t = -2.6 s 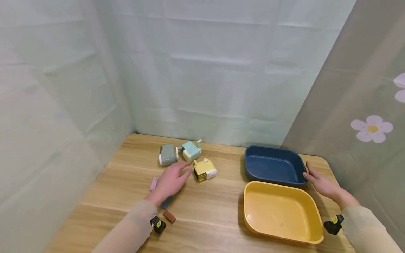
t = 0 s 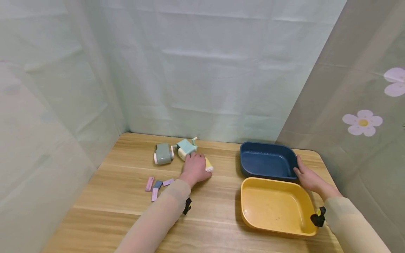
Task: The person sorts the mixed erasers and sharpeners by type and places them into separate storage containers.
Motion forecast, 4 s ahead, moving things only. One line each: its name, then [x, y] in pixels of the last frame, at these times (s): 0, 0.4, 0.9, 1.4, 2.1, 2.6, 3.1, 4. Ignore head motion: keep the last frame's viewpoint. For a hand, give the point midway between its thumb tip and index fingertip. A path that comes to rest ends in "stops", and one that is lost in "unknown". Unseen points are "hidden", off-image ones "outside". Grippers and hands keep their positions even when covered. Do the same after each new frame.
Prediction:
yellow pencil sharpener: [205, 166] [205, 166] [205, 165] [205, 165] [205, 166] [204, 166] [206, 163] [227, 152]
left hand: [200, 165] [200, 166] [200, 167] [200, 167] [200, 168] [199, 168] [201, 168] [226, 151]

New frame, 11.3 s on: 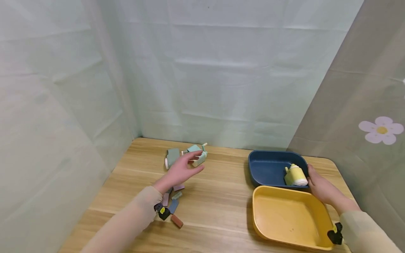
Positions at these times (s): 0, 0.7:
left hand: [196, 160] [169, 159]

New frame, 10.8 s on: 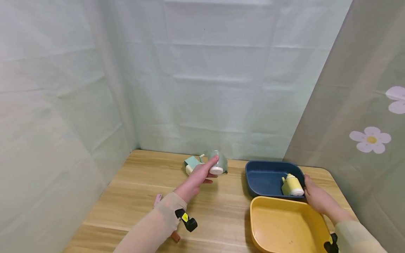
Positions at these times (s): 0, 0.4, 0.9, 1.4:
gray-green pencil sharpener: [218, 162] [223, 162] [229, 164] [235, 164]
left hand: [212, 164] [217, 164] [224, 165] [229, 166]

